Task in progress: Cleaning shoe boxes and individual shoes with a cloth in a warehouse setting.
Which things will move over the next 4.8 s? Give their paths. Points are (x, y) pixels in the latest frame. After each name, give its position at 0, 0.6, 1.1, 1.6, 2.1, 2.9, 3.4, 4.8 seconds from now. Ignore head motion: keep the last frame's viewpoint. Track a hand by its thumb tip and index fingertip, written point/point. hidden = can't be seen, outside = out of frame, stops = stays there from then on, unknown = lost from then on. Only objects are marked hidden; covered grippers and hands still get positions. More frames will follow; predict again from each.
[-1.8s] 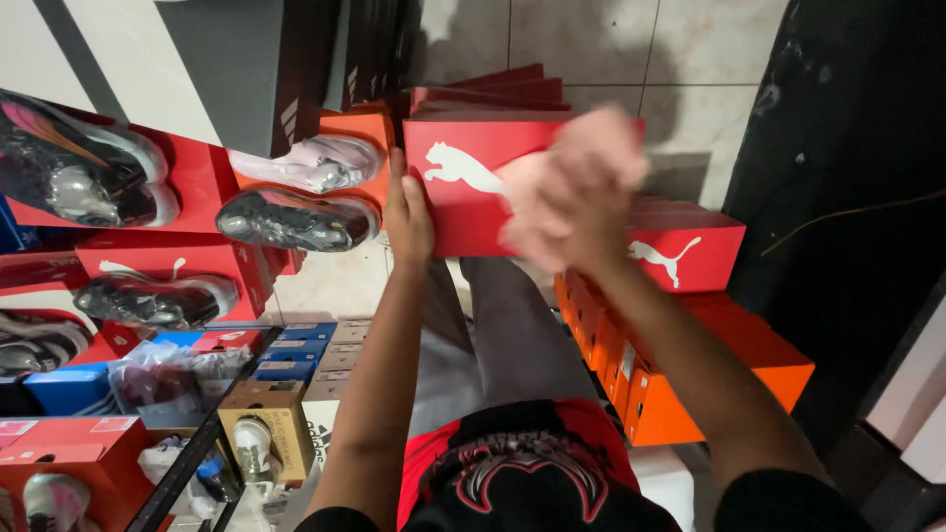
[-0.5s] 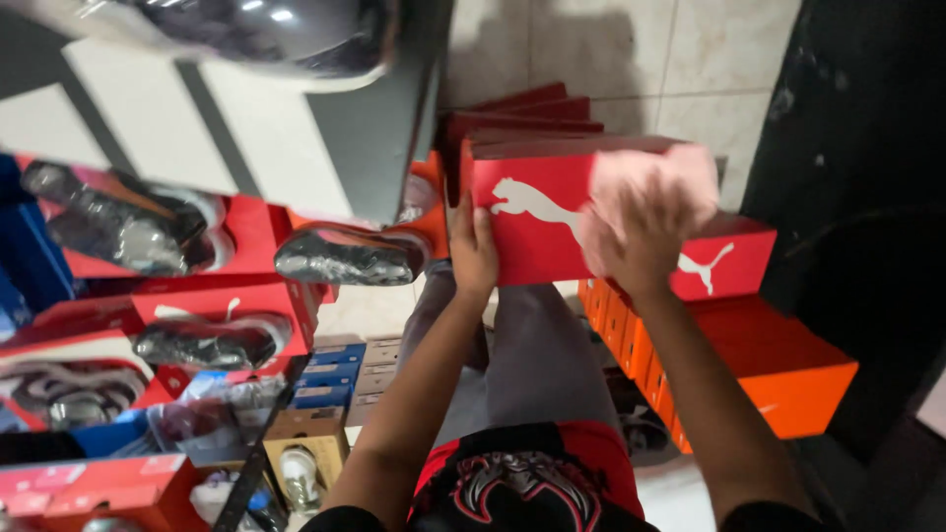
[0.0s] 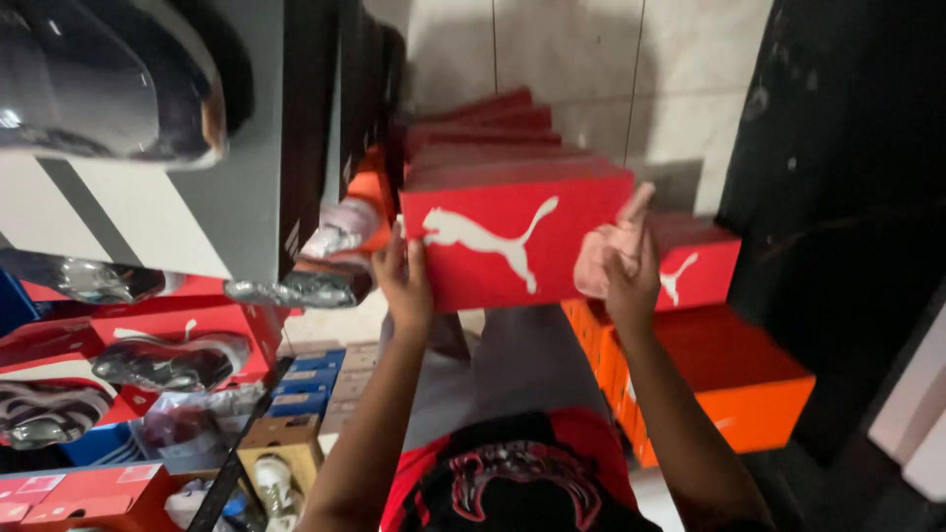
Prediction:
pink cloth: (610, 251) (675, 211) (479, 67) (472, 85) (502, 79) (577, 69) (561, 68) (431, 111)
red Puma shoe box with white logo: (517, 236) (522, 216) (529, 190) (522, 177) (520, 174) (510, 167) (492, 158) (503, 160)
left hand: (414, 245)/(395, 225) (359, 184)/(383, 172) (376, 80)/(399, 64) (367, 72)/(386, 62) (366, 72)/(367, 56) (365, 75)/(368, 60) (336, 76)/(340, 54) (339, 89)/(368, 60)
right hand: (600, 253)/(637, 228) (717, 211)/(714, 185) (409, 132)/(410, 75) (432, 145)/(443, 94) (447, 137)/(477, 60) (516, 101)/(560, 40) (510, 112)/(542, 56) (431, 148)/(415, 122)

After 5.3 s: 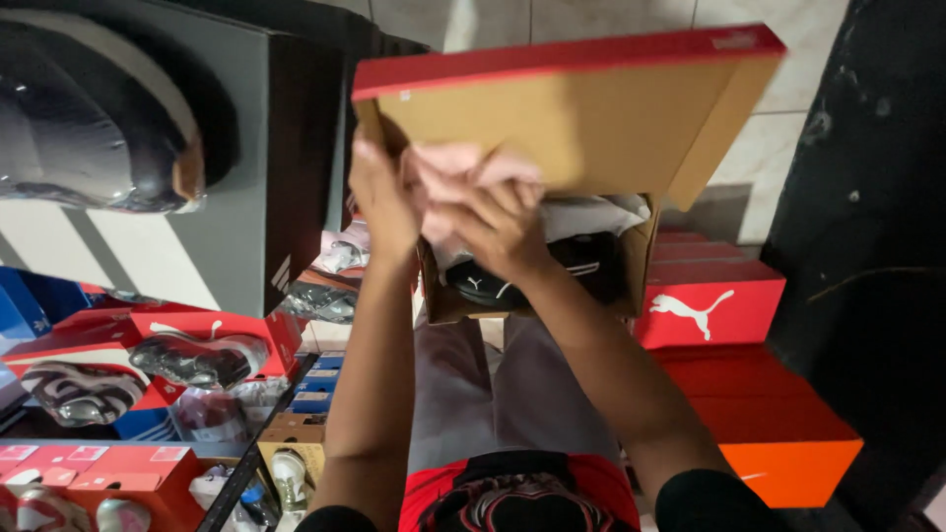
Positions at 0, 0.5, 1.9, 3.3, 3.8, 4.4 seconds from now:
pink cloth: (470, 180) (695, 408) (836, 311) (836, 275) (568, 319) (394, 301)
red Puma shoe box with white logo: (547, 207) (527, 257) (741, 303) (728, 299) stops
left hand: (373, 145)/(387, 125) (417, 275)/(406, 241) (668, 311)/(650, 285) (643, 307)/(622, 278) (436, 350)/(437, 339) (274, 296)/(261, 292)
right hand: (467, 213)/(457, 188) (722, 377)/(689, 387) (825, 310)/(832, 295) (826, 278)/(822, 267) (561, 330)/(573, 319) (379, 299)/(387, 301)

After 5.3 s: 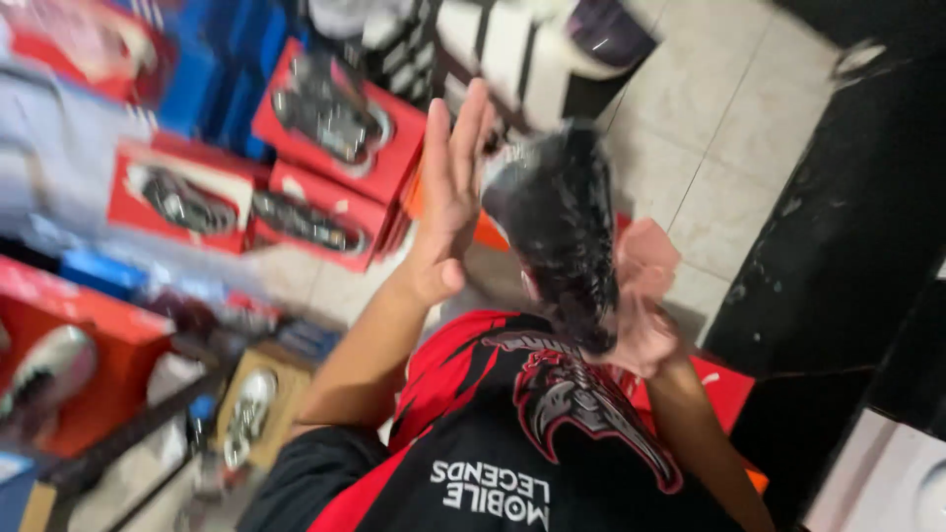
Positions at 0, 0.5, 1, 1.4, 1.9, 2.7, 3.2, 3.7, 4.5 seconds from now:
pink cloth: (643, 288) (825, 339) (794, 309) (800, 306) outside outside outside outside (849, 273)
black plastic-wrapped sneaker with orange stripe: (559, 229) (711, 222) (761, 255) (777, 258) (726, 304) (746, 282) (742, 288) (768, 289) (774, 112)
left hand: (465, 259)/(452, 113) (705, 180)/(705, 162) (834, 218)/(770, 207) (792, 279)/(791, 207) (776, 312)/(792, 223) (786, 274)/(787, 170) (777, 283)/(794, 184) (810, 256)/(818, 196) (739, 193)/(717, 79)
right hand: (626, 289)/(588, 263) (830, 378)/(798, 296) (827, 318)/(889, 261) (763, 308)/(939, 248) (899, 324)/(873, 286) outside outside outside (757, 307)/(794, 251)

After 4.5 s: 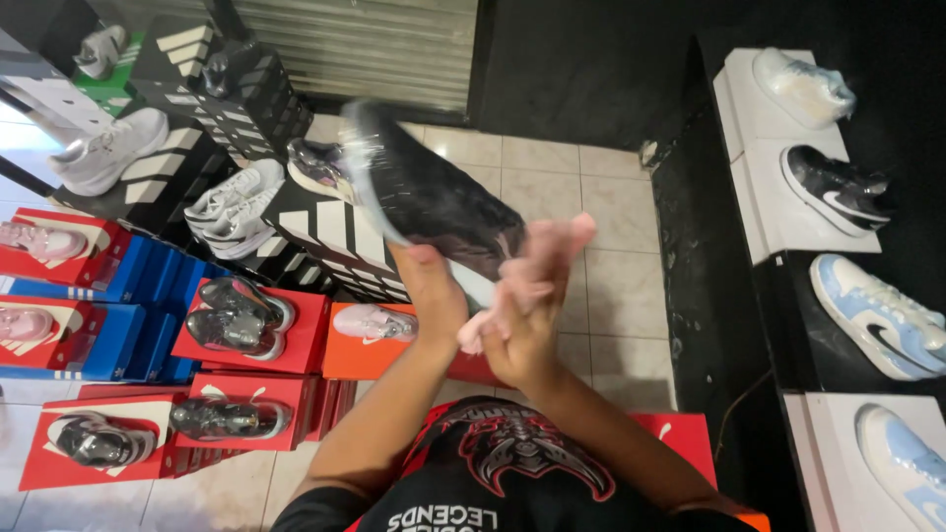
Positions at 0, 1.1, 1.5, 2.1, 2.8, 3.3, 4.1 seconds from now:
pink cloth: (529, 278) (537, 228) (512, 264) (526, 278) (506, 257) (494, 263) (462, 341)
black plastic-wrapped sneaker with orange stripe: (436, 207) (519, 221) (495, 234) (439, 220) (510, 220) (481, 222) (495, 229)
left hand: (420, 252)/(402, 201) (529, 270)/(477, 204) (480, 249)/(475, 204) (391, 215)/(446, 196) (503, 260)/(484, 198) (468, 249)/(459, 197) (453, 239)/(494, 209)
right hand: (491, 319)/(495, 277) (513, 262)/(593, 187) (491, 272)/(569, 193) (543, 293)/(526, 235) (499, 255)/(523, 190) (475, 247)/(521, 187) (540, 282)/(498, 257)

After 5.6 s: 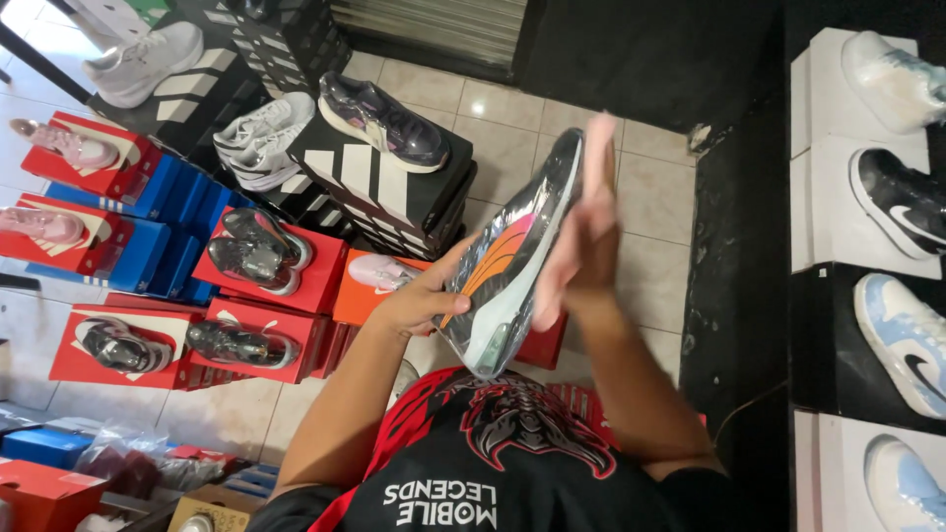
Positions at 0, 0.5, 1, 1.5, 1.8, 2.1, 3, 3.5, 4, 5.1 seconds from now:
pink cloth: (579, 222) (584, 275) (647, 396) (672, 483) (661, 451) (645, 435) (659, 435) (727, 434) (501, 354) (377, 348)
black plastic-wrapped sneaker with orange stripe: (513, 259) (553, 222) (681, 324) (626, 422) (631, 420) (609, 410) (635, 412) (666, 435) (666, 435) hidden
black plastic-wrapped sneaker with orange stripe: (241, 344) (241, 344) (241, 344) (241, 344) (241, 344) (241, 344) (241, 344) (241, 344) (241, 344) (333, 348)
left hand: (473, 308)/(488, 232) (520, 280)/(517, 209) (634, 364)/(646, 306) (604, 371)/(597, 375) (615, 381)/(599, 387) (606, 386)/(595, 392) (604, 408)/(621, 397) (600, 396)/(597, 391) (524, 399)/(504, 362) (337, 355)/(328, 369)
right hand: (560, 146)/(572, 199) (573, 264)/(624, 186) (663, 382)/(640, 378) (632, 413)/(624, 405) (667, 432)/(658, 426) (668, 439)/(653, 436) (675, 439)/(681, 438) (752, 434)/(743, 426) (512, 331)/(491, 348) (378, 343)/(381, 335)

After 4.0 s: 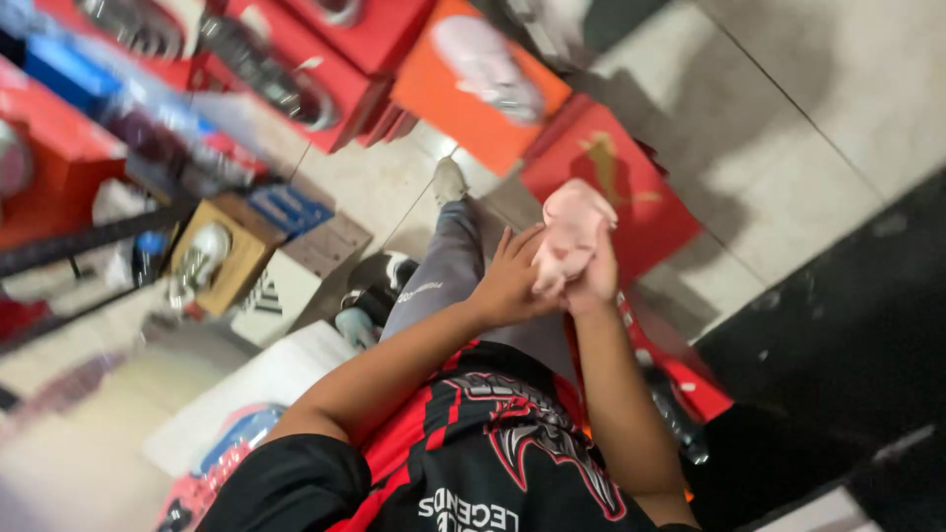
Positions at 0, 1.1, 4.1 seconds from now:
pink cloth: (571, 233) (399, 118) (467, 319)
black plastic-wrapped sneaker with orange stripe: (266, 71) (364, 103) (449, 305)
left hand: (567, 315)/(570, 251) (338, 98)/(325, 109) (387, 344)/(403, 190)
right hand: (607, 212)/(561, 215) (402, 113)/(411, 99) (482, 358)/(666, 281)

